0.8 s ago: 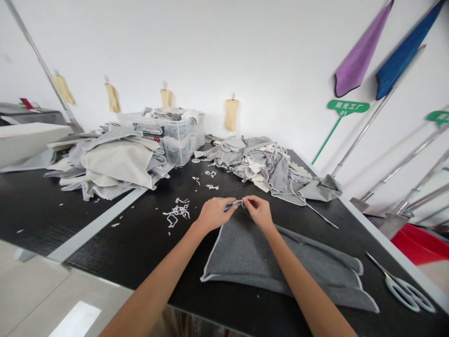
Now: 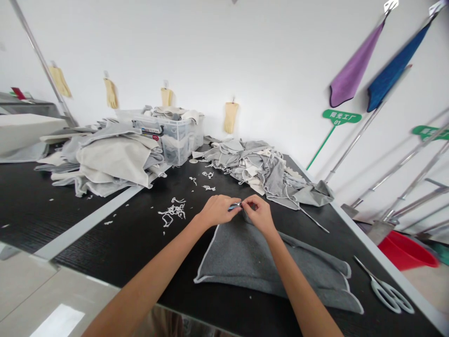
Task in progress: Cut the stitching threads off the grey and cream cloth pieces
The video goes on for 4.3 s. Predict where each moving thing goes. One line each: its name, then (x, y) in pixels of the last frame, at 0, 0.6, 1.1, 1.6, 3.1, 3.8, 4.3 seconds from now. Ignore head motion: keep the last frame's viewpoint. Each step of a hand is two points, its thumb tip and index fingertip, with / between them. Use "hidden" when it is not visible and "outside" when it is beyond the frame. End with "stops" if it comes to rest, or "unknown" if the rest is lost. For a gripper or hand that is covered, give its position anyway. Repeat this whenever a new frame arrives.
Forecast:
blue thread snips: (234, 206) (235, 208) (236, 205) (238, 206) (154, 267) stops
dark grey cloth with white edging: (274, 259) (267, 258) (266, 258) (264, 258) (209, 271) (209, 271) (259, 260)
left hand: (240, 209)/(241, 201) (242, 210)/(241, 206) (241, 210)/(241, 199) (242, 209)/(241, 202) (159, 265)/(164, 250) stops
right hand: (244, 203)/(243, 206) (246, 203)/(245, 207) (247, 202)/(246, 205) (247, 202)/(245, 205) (172, 204)/(165, 208) (164, 202)/(159, 204) (261, 233)/(261, 221)

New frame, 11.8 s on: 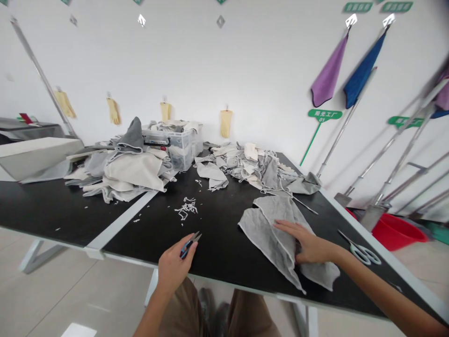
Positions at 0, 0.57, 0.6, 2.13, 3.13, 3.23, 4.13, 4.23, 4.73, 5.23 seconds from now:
blue thread snips: (189, 245) (233, 228) (241, 229) (251, 184) (242, 188) (238, 180) (247, 156) (246, 163) (227, 186) (191, 274)
light grey wrinkled cloth: (284, 236) (291, 238) (292, 238) (263, 231) (295, 211) (294, 206) (290, 218) (272, 211) (275, 224) (269, 226)
looped white stitching thread: hidden hidden hidden hidden hidden hidden hidden (237, 282) (234, 273) (235, 280)
left hand: (195, 243)/(194, 235) (256, 243)/(239, 211) (265, 248)/(246, 210) (253, 185)/(253, 184) (255, 188)/(242, 198) (252, 176)/(241, 188) (255, 154)/(248, 163) (253, 164)/(249, 171) (235, 185)/(236, 187) (203, 264)/(208, 262)
right hand: (299, 256)/(274, 228) (290, 210)/(280, 204) (289, 210)/(279, 205) (309, 150)/(300, 149) (424, 81)/(412, 72) (447, 79)/(441, 70) unknown

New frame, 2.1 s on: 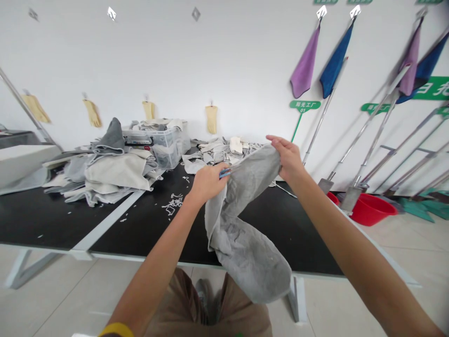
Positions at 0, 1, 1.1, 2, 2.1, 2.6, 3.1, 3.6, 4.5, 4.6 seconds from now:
blue thread snips: (225, 173) (218, 178) (211, 170) (224, 149) (226, 156) (208, 179) (176, 261) (189, 273) (208, 265) (207, 265)
light grey wrinkled cloth: (242, 215) (270, 195) (269, 191) (267, 202) (255, 199) (254, 208) (247, 211) stops
looped white stitching thread: hidden hidden hidden hidden (213, 260) (212, 253) (214, 259) (216, 266) (219, 266) (221, 266)
left hand: (227, 174)/(228, 173) (229, 177)/(219, 187) (224, 165)/(215, 177) (232, 146)/(226, 155) (232, 156)/(229, 163) (215, 176)/(217, 179) (187, 250)/(192, 249) (193, 277)/(199, 263) (207, 270)/(211, 255) (205, 271)/(210, 256)
right hand: (271, 138)/(266, 137) (357, 70)/(350, 62) (376, 68)/(371, 60) unknown

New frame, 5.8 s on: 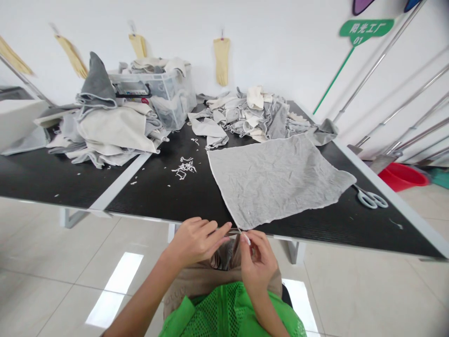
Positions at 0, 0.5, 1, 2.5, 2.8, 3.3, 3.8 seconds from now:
blue thread snips: (232, 232) (232, 232) (233, 232) (233, 233) (234, 230) (233, 231) (193, 240)
looped white stitching thread: (246, 238) (246, 240) (243, 241) (240, 243) (241, 242) (240, 243) (271, 236)
left hand: (226, 238)/(231, 225) (225, 238)/(231, 225) (226, 236)/(232, 224) (223, 235)/(231, 226) (226, 234)/(232, 222) (226, 235)/(232, 224) (201, 238)/(200, 225)
right hand: (244, 240)/(242, 237) (243, 240)/(241, 238) (242, 241)/(239, 238) (237, 243)/(234, 240) (237, 242)/(235, 240) (237, 243)/(235, 241) (265, 238)/(265, 235)

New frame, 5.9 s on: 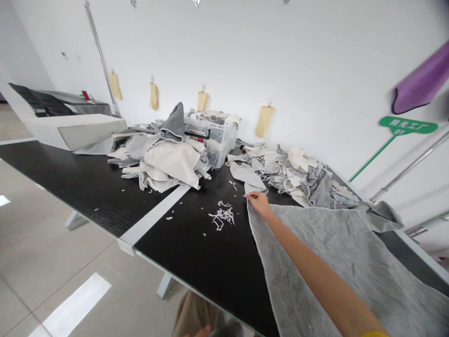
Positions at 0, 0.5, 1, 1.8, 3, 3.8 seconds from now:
blue thread snips: hidden (229, 260) (271, 197) (278, 198) stops
light grey wrinkled cloth: (337, 271) (345, 275) (363, 272) (356, 266) stops
right hand: (247, 195)/(247, 198) (266, 194)/(265, 195) (284, 192)/(281, 195) (289, 194)/(286, 196) stops

